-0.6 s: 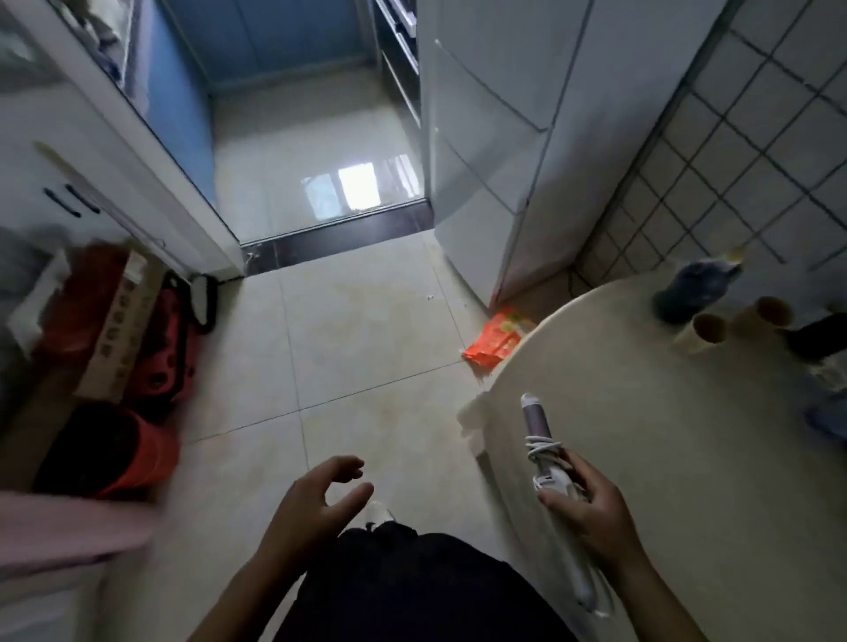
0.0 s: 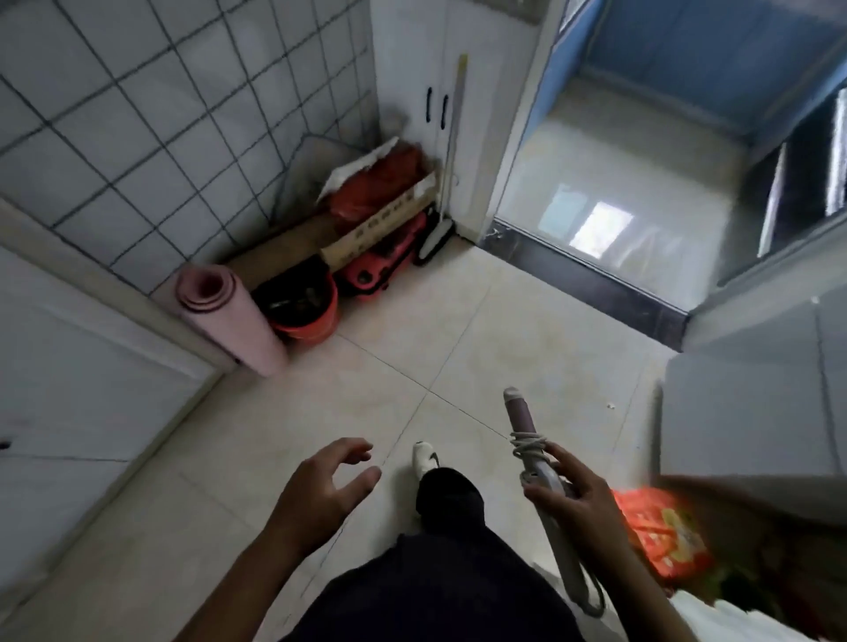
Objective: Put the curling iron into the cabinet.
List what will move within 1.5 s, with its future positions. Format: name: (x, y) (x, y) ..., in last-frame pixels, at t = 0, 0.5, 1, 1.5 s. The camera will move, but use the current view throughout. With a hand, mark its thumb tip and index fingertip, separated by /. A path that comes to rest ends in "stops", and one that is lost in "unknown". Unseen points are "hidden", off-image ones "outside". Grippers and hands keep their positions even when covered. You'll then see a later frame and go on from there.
white curling iron with wrapped cord: (547, 494) (360, 334) (136, 363) outside
left hand: (377, 471)/(373, 448) (194, 415)/(192, 406) outside outside
right hand: (526, 492)/(530, 444) (343, 338)/(328, 313) (112, 374)/(96, 354) outside

